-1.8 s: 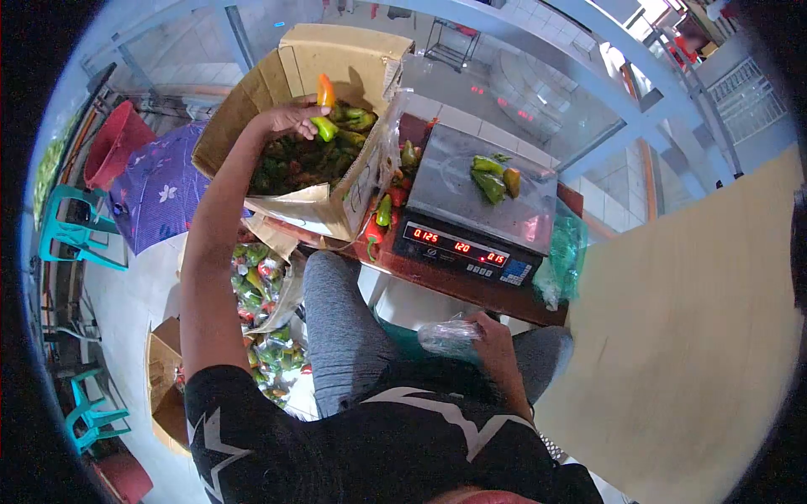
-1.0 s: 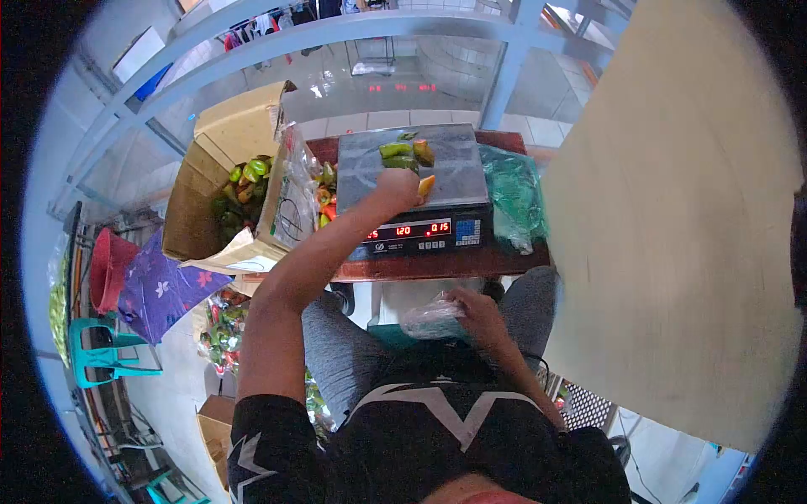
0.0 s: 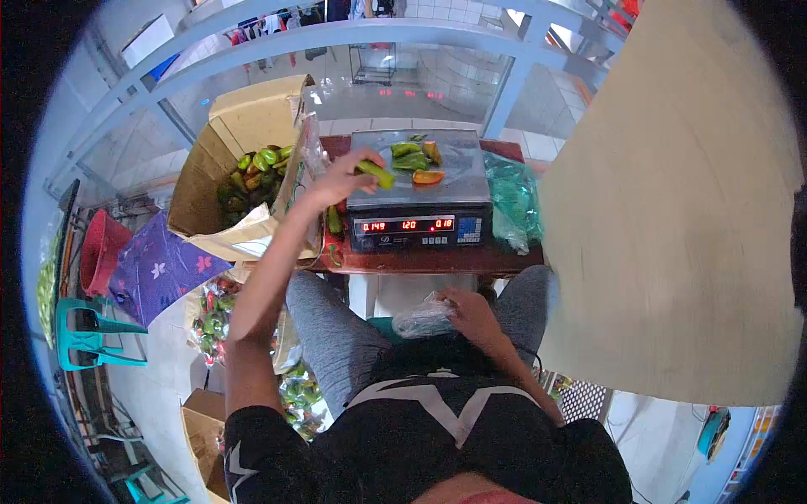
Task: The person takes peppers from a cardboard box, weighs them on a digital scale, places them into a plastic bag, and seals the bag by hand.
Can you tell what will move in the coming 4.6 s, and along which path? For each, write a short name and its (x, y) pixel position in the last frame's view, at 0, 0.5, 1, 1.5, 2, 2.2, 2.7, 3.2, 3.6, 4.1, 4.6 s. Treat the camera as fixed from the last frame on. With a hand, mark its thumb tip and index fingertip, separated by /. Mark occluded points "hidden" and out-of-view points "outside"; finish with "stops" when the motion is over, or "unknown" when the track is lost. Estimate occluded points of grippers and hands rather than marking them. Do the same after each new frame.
orange pepper: (427, 178) (427, 178) (427, 178) (427, 178) (421, 177) (422, 179) (424, 163) (383, 174) (382, 177) (419, 282) (441, 258)
light green pepper: (376, 174) (399, 178) (397, 179) (397, 179) (397, 179) (397, 179) (397, 179) (389, 186) (404, 229) (424, 292) (433, 277)
clear plastic bag: (422, 319) (432, 312) (428, 313) (428, 272) (371, 292) (379, 290) (383, 285) (385, 288) (385, 287) (410, 280) (410, 243)
left hand: (377, 175)/(379, 169) (394, 176)/(384, 170) (395, 178)/(391, 164) (415, 269)/(412, 255) (353, 293)/(352, 287) (356, 291)/(355, 284) (360, 287)/(359, 280) (364, 289)/(361, 279) (364, 287)/(361, 278) (394, 275)/(394, 274) (421, 273)/(423, 257)
right hand: (450, 313)/(441, 297) (459, 309)/(452, 292) (455, 308)/(447, 293) (445, 274)/(443, 260) (425, 190)/(419, 171) (426, 190)/(421, 172) (421, 175)/(419, 156) (386, 181)/(380, 166) (386, 185)/(375, 169) (423, 301)/(412, 271) (439, 267)/(433, 248)

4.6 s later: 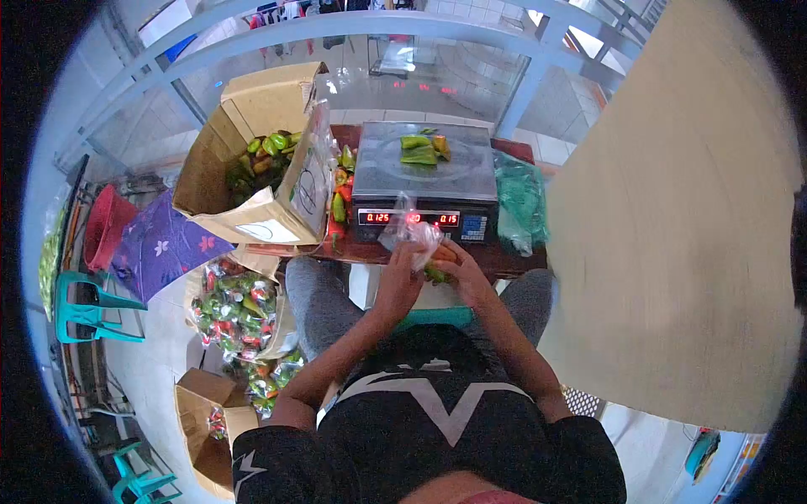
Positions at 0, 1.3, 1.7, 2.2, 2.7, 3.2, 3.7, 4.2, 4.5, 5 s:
orange pepper: (443, 253) (446, 217) hidden hidden hidden hidden hidden hidden hidden hidden
light green pepper: (434, 272) (432, 233) (443, 245) (441, 244) (404, 260) (367, 276) (377, 273) (379, 273) (387, 275) (382, 279)
green pepper: (415, 142) (415, 142) (415, 142) (415, 142) (415, 142) (415, 142) (415, 142) (415, 142) (404, 155) (414, 171)
large dark green pepper: (419, 155) (419, 155) (419, 155) (419, 155) (419, 155) (419, 155) (411, 157) (398, 155) (414, 176) (396, 162)
clear plastic bag: (412, 236) (439, 227) (444, 226) (430, 226) (416, 252) (372, 263) (380, 260) (383, 260) (389, 262) (382, 266)
left hand: (421, 267)/(424, 251) (425, 258)/(423, 255) (409, 233)/(413, 233) (401, 221)/(406, 222) (406, 245)/(411, 243) (348, 247)/(353, 247) (356, 247)/(360, 248) (361, 244)/(365, 247) (369, 244)/(373, 247) (362, 248)/(366, 252)
right hand: (439, 262)/(436, 242) (451, 237)/(451, 219) (457, 235)/(451, 223) (456, 237)/(443, 228) (411, 269)/(408, 247) (424, 174)/(420, 154) (422, 164)/(421, 145) (396, 162)/(406, 131) (416, 184)/(405, 171) (399, 167)/(395, 148)

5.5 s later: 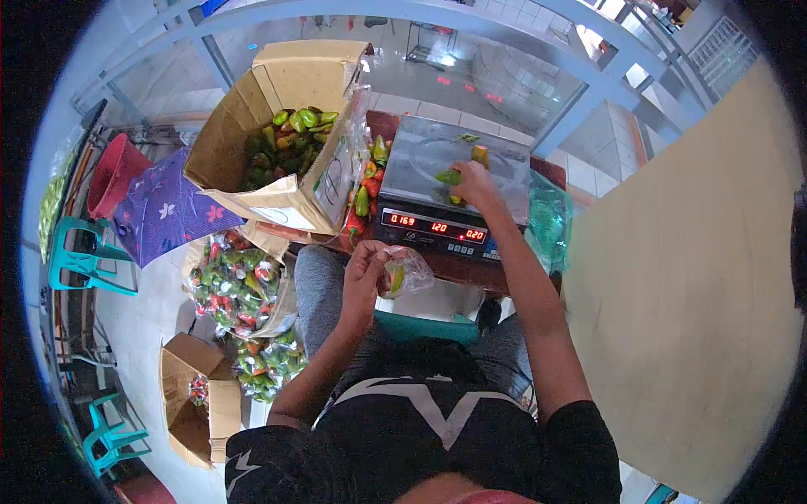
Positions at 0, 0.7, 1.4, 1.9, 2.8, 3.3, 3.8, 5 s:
large dark green pepper: (449, 178) (470, 184) (410, 274) (403, 279) (402, 284) (399, 282) (386, 272) hidden
orange-green pepper: (480, 156) (480, 156) (480, 156) (480, 156) (480, 156) (480, 156) (483, 169) (391, 314)
clear plastic bag: (406, 272) (406, 259) (401, 260) (403, 276) (404, 280) (401, 277) (385, 265) (392, 299)
left hand: (383, 251)/(386, 254) (382, 238)/(387, 238) (389, 244)/(395, 246) (384, 260)/(385, 261) (389, 260)/(388, 261) (377, 257)/(379, 260) (361, 238)/(365, 240) (374, 268)/(372, 266)
right hand: (451, 190)/(452, 170) (458, 197)/(473, 179) (396, 290)/(404, 259) (403, 295)/(400, 261) (412, 282)/(409, 273) (424, 255)/(420, 247) (481, 169)/(478, 152) (409, 308)/(416, 296)

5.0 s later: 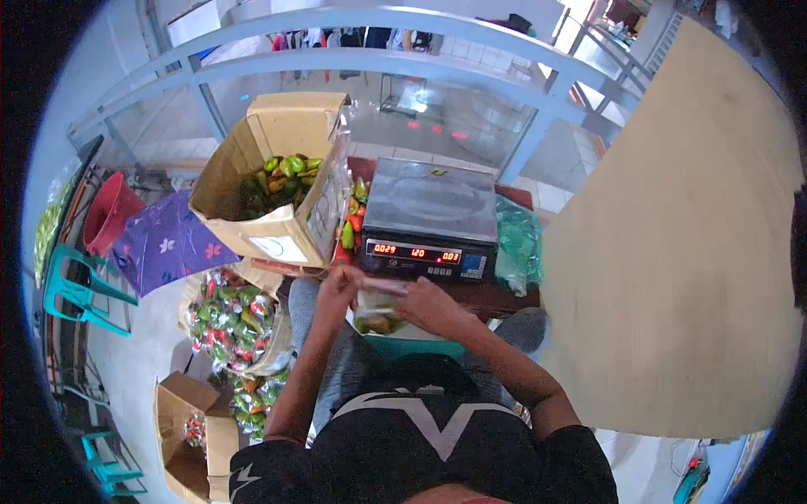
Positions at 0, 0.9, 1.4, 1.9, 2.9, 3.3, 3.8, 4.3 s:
clear plastic bag: (380, 309) (418, 321) (431, 326) (430, 328) (431, 313) (447, 285) (437, 293) (415, 311)
left hand: (362, 281)/(360, 280) (415, 309)/(414, 301) (425, 318)/(419, 311) (425, 318)/(421, 312) (431, 329)/(431, 299) (432, 294)/(432, 298) (424, 295)/(424, 291) (414, 301)/(413, 292)
right hand: (395, 316)/(401, 306) (433, 311)/(438, 301) (442, 311)/(447, 301) (436, 326)/(440, 315) (435, 290)/(427, 287) (527, 248)/(528, 242) (463, 255)/(467, 251) (424, 300)/(420, 285)

